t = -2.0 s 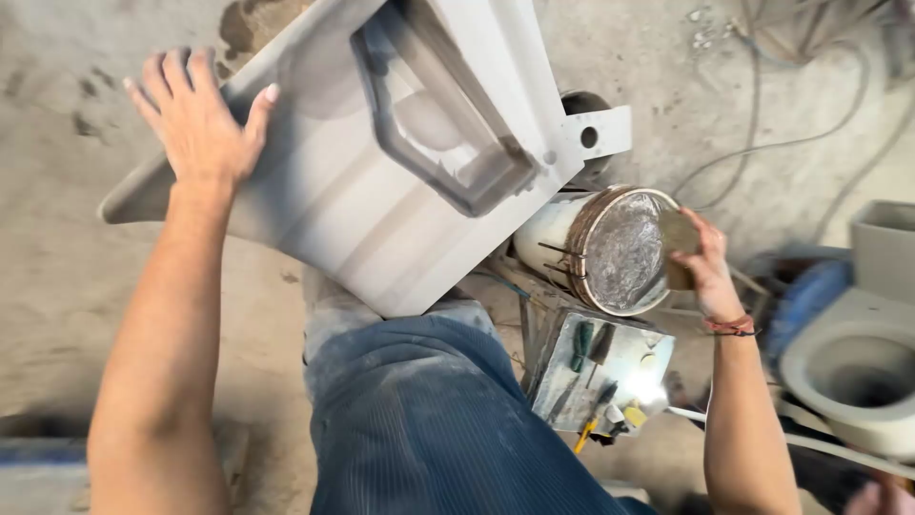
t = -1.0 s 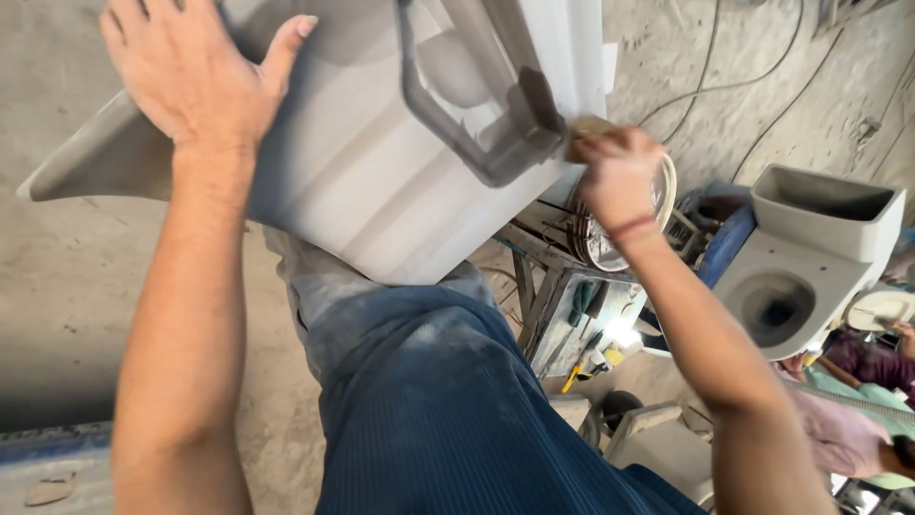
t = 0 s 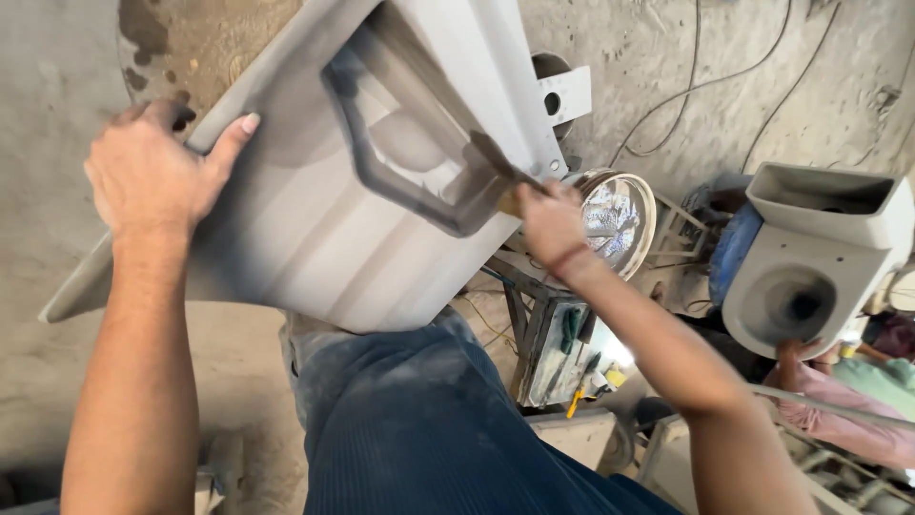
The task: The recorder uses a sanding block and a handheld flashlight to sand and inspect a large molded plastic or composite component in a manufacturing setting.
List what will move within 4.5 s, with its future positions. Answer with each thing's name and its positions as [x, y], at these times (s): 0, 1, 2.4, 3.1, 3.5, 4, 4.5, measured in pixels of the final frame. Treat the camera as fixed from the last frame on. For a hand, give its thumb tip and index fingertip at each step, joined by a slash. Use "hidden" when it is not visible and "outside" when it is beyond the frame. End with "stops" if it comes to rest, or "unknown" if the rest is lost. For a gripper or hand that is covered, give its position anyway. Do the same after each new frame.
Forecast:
large grey molded toilet body: [365, 164] [358, 125] [372, 145] [371, 130] [368, 162] [373, 159] [386, 163]
olive-brown sanding sponge: [515, 199] [584, 180] [615, 244] [613, 126] [508, 259] [619, 280] [500, 168]
left hand: [252, 129]/[176, 101] [258, 117]/[181, 124] [311, 186]/[190, 139] [257, 160]/[200, 157] [250, 162]/[188, 154] [259, 156]/[210, 163] [253, 165]/[212, 159]
right hand: [535, 208]/[523, 192] [567, 200]/[569, 180] [601, 238]/[612, 229] [585, 142]/[600, 115] [507, 274]/[500, 263] [636, 261]/[603, 244] [505, 179]/[506, 169]

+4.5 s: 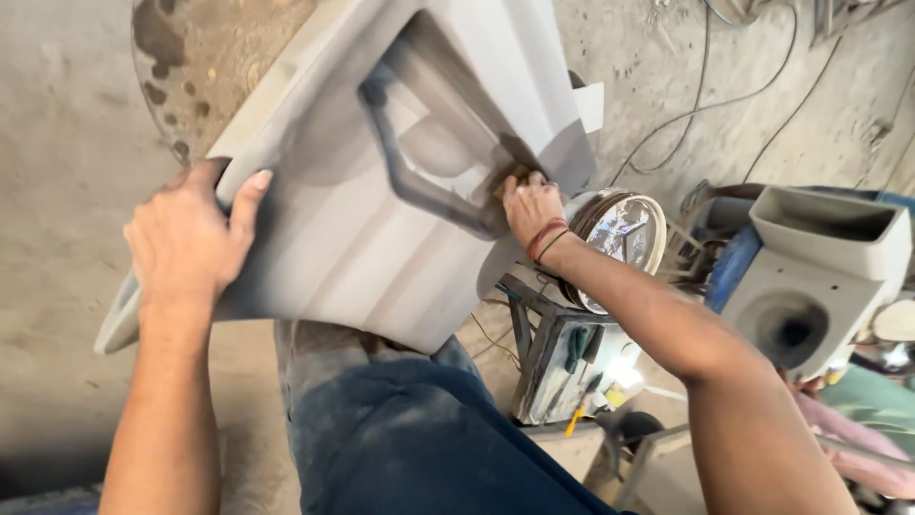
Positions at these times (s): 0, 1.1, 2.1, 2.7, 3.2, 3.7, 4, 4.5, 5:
large grey molded toilet body: [393, 172] [352, 182] stops
olive-brown sanding sponge: [512, 183] [678, 313] hidden [645, 260] [637, 250] [623, 234] [509, 164] [505, 162] [607, 272]
yellow-taped corded flashlight: [615, 392] [615, 392] [524, 376] hidden hidden [431, 206] [434, 227] [448, 219] [445, 229]
left hand: [261, 177]/[217, 168] [528, 367]/[526, 347] [533, 430]/[570, 432] unknown
right hand: [514, 193]/[516, 183] [631, 416]/[639, 412] [574, 463]/[579, 433] [597, 258]/[612, 230] [605, 265]/[610, 257] [615, 261]/[624, 210] [513, 195]/[512, 177] [521, 187]/[520, 175] [637, 273]/[624, 246]

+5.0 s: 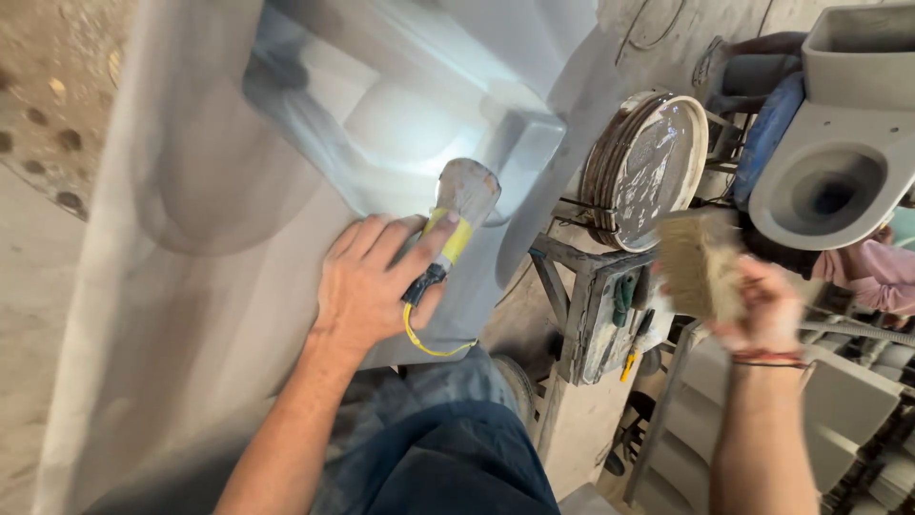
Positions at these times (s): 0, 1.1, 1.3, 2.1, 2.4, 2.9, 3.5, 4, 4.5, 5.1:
olive-brown sanding sponge: [696, 265] [658, 232] [572, 230] [714, 193] [642, 216] [652, 202] [639, 224] [527, 165] [735, 210] [555, 165]
yellow-taped corded flashlight: [453, 226] [440, 242] [435, 240] [428, 266] [432, 237] [437, 230] [456, 214] [478, 218] [483, 235] [435, 247]
left hand: [439, 282]/[453, 219] [428, 273]/[433, 221] [426, 279]/[434, 219] [455, 273]/[456, 228] [469, 265]/[469, 217] [467, 273]/[478, 223] [453, 289]/[453, 227] [446, 296]/[445, 233] [455, 288]/[462, 233] [461, 275]/[466, 230]
right hand: [743, 262]/[705, 214] [696, 218]/[642, 182] [597, 246]/[578, 206] [707, 209]/[710, 182] [637, 204]/[651, 177] [646, 212]/[655, 203] [653, 253]/[649, 205] [529, 204]/[525, 192] [712, 232]/[714, 187] [568, 203]/[575, 183]

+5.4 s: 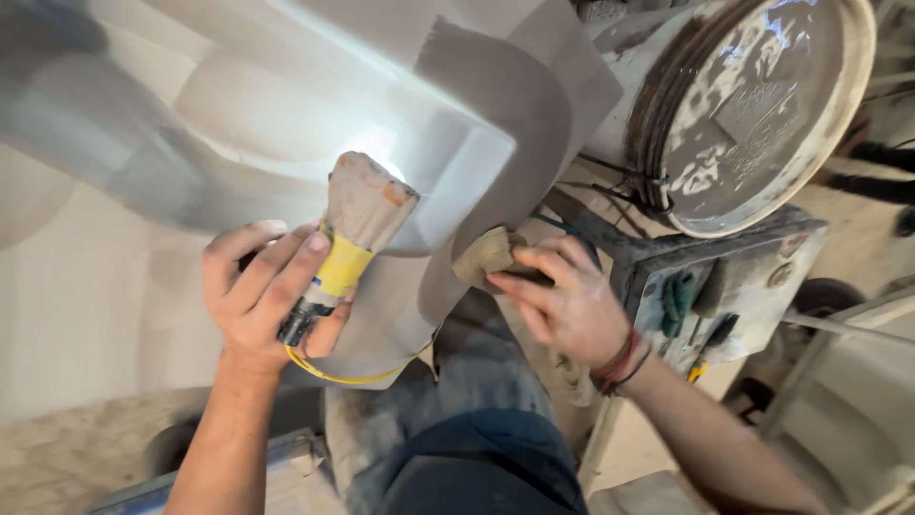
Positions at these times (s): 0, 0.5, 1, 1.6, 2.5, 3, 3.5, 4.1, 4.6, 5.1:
olive-brown sanding sponge: [488, 257] [747, 170] [725, 148] stops
yellow-taped corded flashlight: [347, 243] [466, 415] outside outside [422, 454] outside [258, 469] [332, 352] [344, 331] [514, 405]
yellow-handled brush: [709, 349] [709, 349] [714, 353] [734, 402] [791, 434] [530, 246] [433, 280] [714, 351] [675, 366] [675, 366]
left hand: [345, 278]/[323, 238] [495, 459]/[448, 406] outside outside [438, 510]/[395, 446] outside [275, 506]/[214, 468] [324, 413]/[327, 376] [369, 375]/[381, 375] [525, 478]/[527, 433]
right hand: [521, 291]/[500, 271] [847, 216]/[881, 183] [716, 389]/[741, 386] [756, 433]/[756, 420] [826, 507]/[826, 471] [527, 330]/[528, 294] [454, 343]/[465, 332] [722, 395]/[721, 383] [555, 222]/[541, 217] [559, 421]/[543, 397]

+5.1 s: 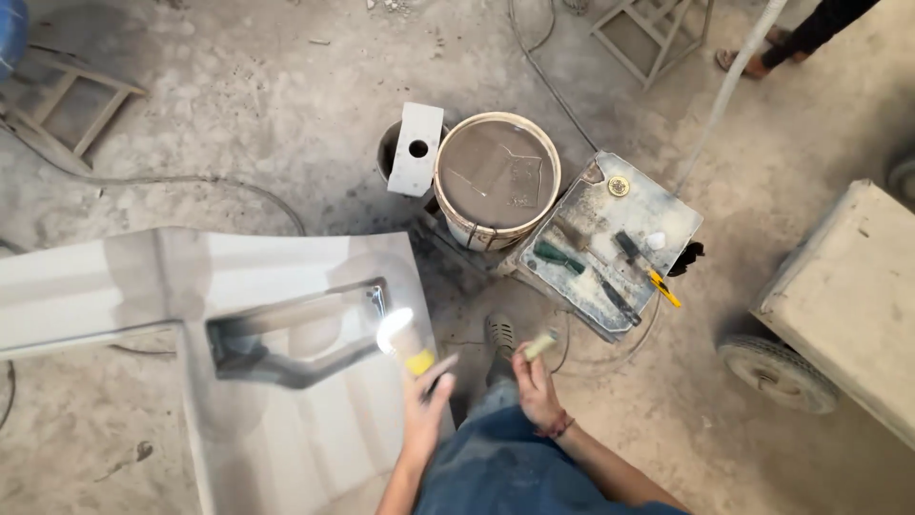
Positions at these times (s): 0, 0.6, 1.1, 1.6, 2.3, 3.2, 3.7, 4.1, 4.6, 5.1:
yellow-taped corded flashlight: [412, 353] [443, 346] [400, 397] [291, 432] [306, 400] [315, 368] [320, 363] [319, 370] [325, 371] [337, 367]
teal air hose: [540, 365] [461, 387] [430, 437] [343, 396] [335, 357] [338, 316] [338, 318] [341, 318] [344, 316] [430, 298]
pale yellow tube nozzle: [539, 345] [422, 401] [409, 448] [304, 466] [309, 428] [321, 385] [325, 380] [324, 387] [331, 393] [346, 393]
left hand: [450, 383]/[453, 369] [439, 380]/[458, 371] [436, 424]/[431, 414] [312, 436]/[337, 438] [314, 410]/[342, 422] [323, 374]/[351, 381] [328, 368]/[357, 377] [325, 376]/[355, 385] [332, 379]/[362, 386] [339, 375]/[372, 387]
right hand: [510, 365]/[507, 363] [471, 412]/[487, 414] [413, 414]/[416, 390] [340, 366]/[351, 360] [336, 345]/[349, 341] [344, 315]/[347, 304] [346, 319]/[345, 307] [348, 321]/[348, 309] [355, 316]/[352, 305] [414, 289]/[419, 295]

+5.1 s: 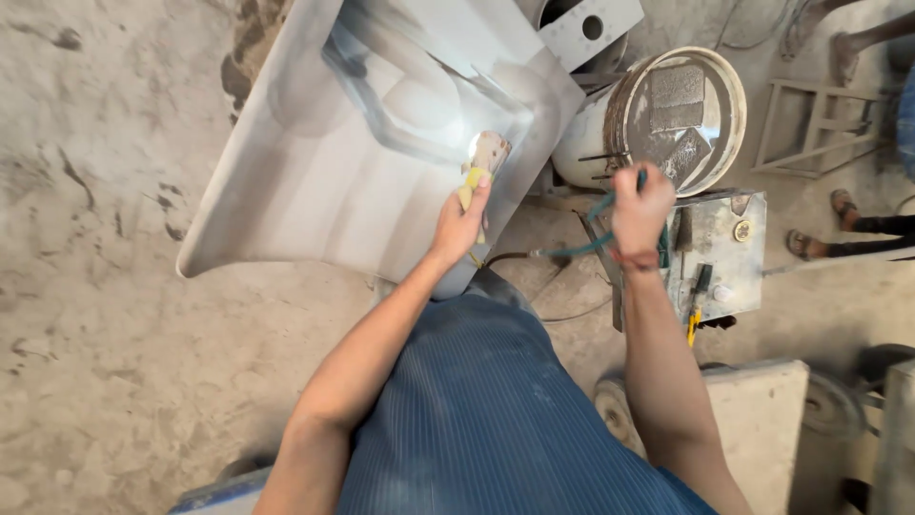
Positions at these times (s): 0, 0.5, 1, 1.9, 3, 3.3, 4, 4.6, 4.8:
yellow-taped corded flashlight: [482, 169] [517, 199] [605, 214] [687, 293] [610, 334] [539, 302] [580, 272] [518, 270] [503, 284]
teal air hose: [629, 193] [614, 306] [644, 289] [652, 381] [545, 249] [570, 236] [584, 218] stops
pale yellow tube nozzle: [467, 197] [517, 255] [608, 268] [636, 353] [582, 229] hidden hidden hidden hidden
left hand: [485, 179]/[487, 214] [499, 218]/[517, 239] [609, 238]/[595, 234] [684, 325]/[658, 321] [573, 350]/[599, 383] [509, 324]/[539, 355] [574, 298]/[581, 282] [505, 294]/[510, 260] [488, 304]/[496, 272]
right hand: [621, 171]/[612, 180] [595, 300]/[595, 315] [626, 290]/[633, 254] [627, 358]/[649, 338] [563, 228]/[563, 223] [585, 226]/[573, 231] [758, 333]/[767, 332] [740, 323]/[738, 322] [743, 321]/[739, 319]

